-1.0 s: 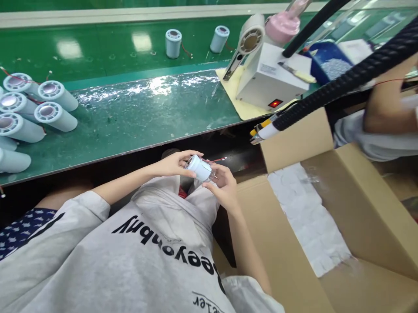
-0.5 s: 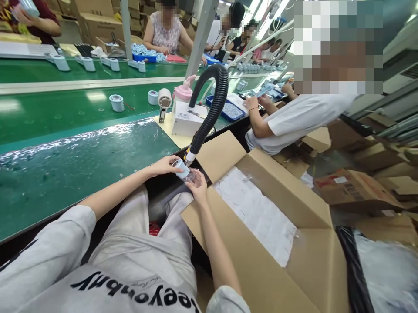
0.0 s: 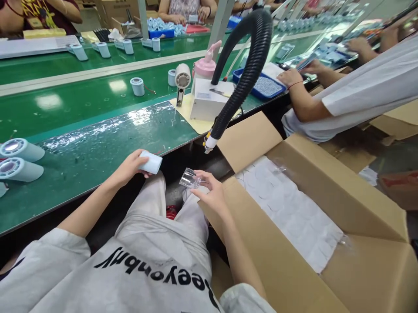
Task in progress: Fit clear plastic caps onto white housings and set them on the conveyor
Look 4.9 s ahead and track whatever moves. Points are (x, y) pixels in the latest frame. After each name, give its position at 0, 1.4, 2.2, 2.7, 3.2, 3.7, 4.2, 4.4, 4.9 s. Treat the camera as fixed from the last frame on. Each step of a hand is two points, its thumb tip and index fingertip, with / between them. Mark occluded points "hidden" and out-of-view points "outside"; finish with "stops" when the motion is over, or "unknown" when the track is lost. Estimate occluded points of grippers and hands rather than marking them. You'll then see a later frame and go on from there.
white cylindrical housing with wires: (150, 162) (139, 205) (157, 209) (157, 214) (177, 208) (170, 201) (164, 198) (165, 203) (149, 203)
clear plastic cap: (191, 179) hidden (211, 247) (213, 252) hidden hidden hidden hidden hidden
clear plastic cap: hidden hidden hidden hidden hidden hidden (272, 184) (195, 197) (174, 197)
left hand: (151, 159)/(151, 158) (139, 195)/(144, 199) (158, 198)/(164, 202) (159, 202)/(164, 207) (181, 197)/(184, 202) (175, 190)/(175, 192) (169, 183)/(171, 189) (174, 193)/(174, 197) (155, 200)/(159, 198)

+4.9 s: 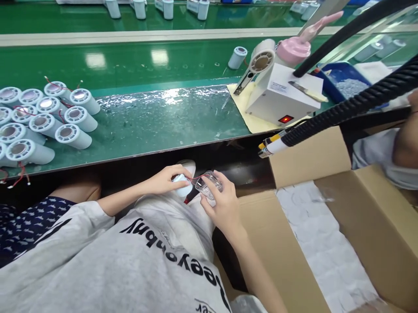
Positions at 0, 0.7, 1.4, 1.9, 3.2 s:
white cylindrical housing with wires: (182, 184) (190, 190) (195, 194) (195, 198) (196, 199)
clear plastic cap: (209, 187) (204, 193) (208, 200) (208, 202) (207, 203)
left hand: (190, 184)/(192, 183) (193, 205)/(201, 183) (189, 210)/(207, 183) (187, 214)/(207, 186) (187, 213)/(204, 189)
right hand: (204, 192)/(200, 178) (204, 190)/(205, 199) (199, 209)/(203, 194) (200, 210)/(205, 192) (212, 187)/(190, 204)

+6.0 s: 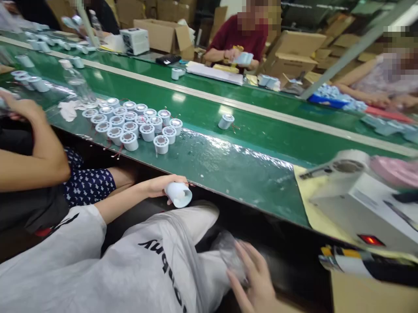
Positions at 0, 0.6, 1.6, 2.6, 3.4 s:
white cylindrical housing with wires: (178, 194) (226, 228) (229, 244) (227, 249) (226, 242)
clear plastic cap: (230, 255) (234, 244) (238, 262) (237, 264) (237, 255)
left hand: (183, 182)/(184, 189) (220, 245)/(233, 224) (216, 259)/(244, 241) (211, 260)/(242, 248) (220, 252)/(238, 233)
right hand: (224, 256)/(221, 235) (228, 242)/(223, 246) (226, 265)/(236, 248) (249, 254)/(229, 251) (227, 261)/(231, 249)

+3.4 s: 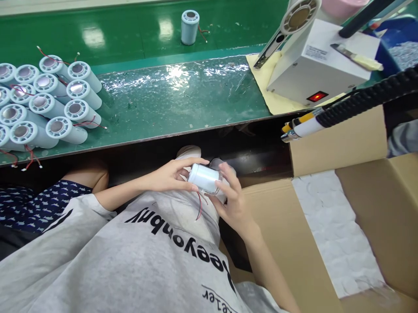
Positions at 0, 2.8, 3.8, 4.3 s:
white cylindrical housing with wires: (204, 178) (158, 23) stops
white cylindrical housing with wires: (82, 114) (164, 142) (210, 170) (210, 177)
clear plastic cap: hidden (260, 186) (227, 177) (227, 182)
left hand: (200, 191)/(211, 163) (164, 122)/(173, 138) (209, 183)/(217, 159) (204, 194)/(225, 163)
right hand: (211, 192)/(209, 182) (246, 188)/(237, 168) (215, 182)/(215, 175) (216, 192)/(221, 173)

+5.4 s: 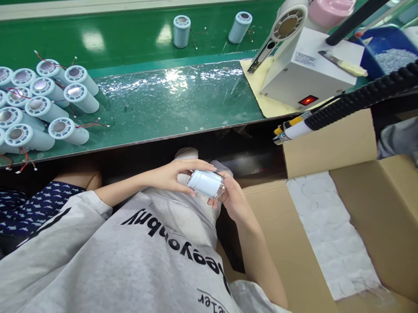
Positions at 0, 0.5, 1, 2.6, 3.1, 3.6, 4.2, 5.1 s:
white cylindrical housing with wires: (205, 183) (204, 183) (205, 184) (159, 31) (165, 32) stops
white cylindrical housing with wires: (68, 131) (68, 131) (68, 131) hidden (70, 140) (132, 144) (184, 174) (200, 175)
left hand: (197, 199)/(219, 171) (196, 196)/(215, 174) (194, 198)/(216, 170) (172, 51)/(158, 18) (85, 116)/(75, 110) (125, 121)/(138, 139) (196, 165)/(196, 173) (200, 187)/(209, 164)
right hand: (225, 174)/(212, 180) (226, 171)/(198, 186) (213, 195)/(211, 173) unknown

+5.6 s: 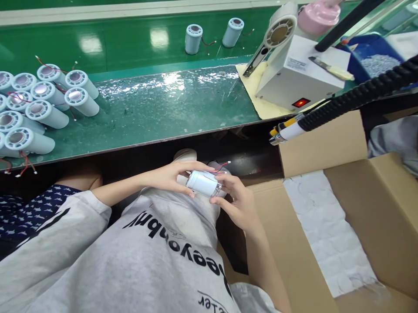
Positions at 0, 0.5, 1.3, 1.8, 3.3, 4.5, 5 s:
white cylindrical housing with wires: (202, 183) (203, 182) (204, 186) (205, 184) (252, 152) (249, 158) (241, 185)
clear plastic cap: (218, 188) (217, 187) (216, 190) (218, 189) (259, 161) (259, 167) (256, 192)
left hand: (196, 200)/(217, 172) (196, 199)/(216, 171) (196, 201)/(217, 174) (197, 201)/(218, 175) (242, 160)/(259, 144) (241, 168)/(261, 149) (227, 199)/(265, 176)
right hand: (208, 197)/(213, 180) (214, 190)/(214, 177) (222, 176)/(210, 182) (219, 168)/(200, 187) (265, 156)/(257, 153) (255, 169)/(256, 160) (250, 197)/(252, 180)

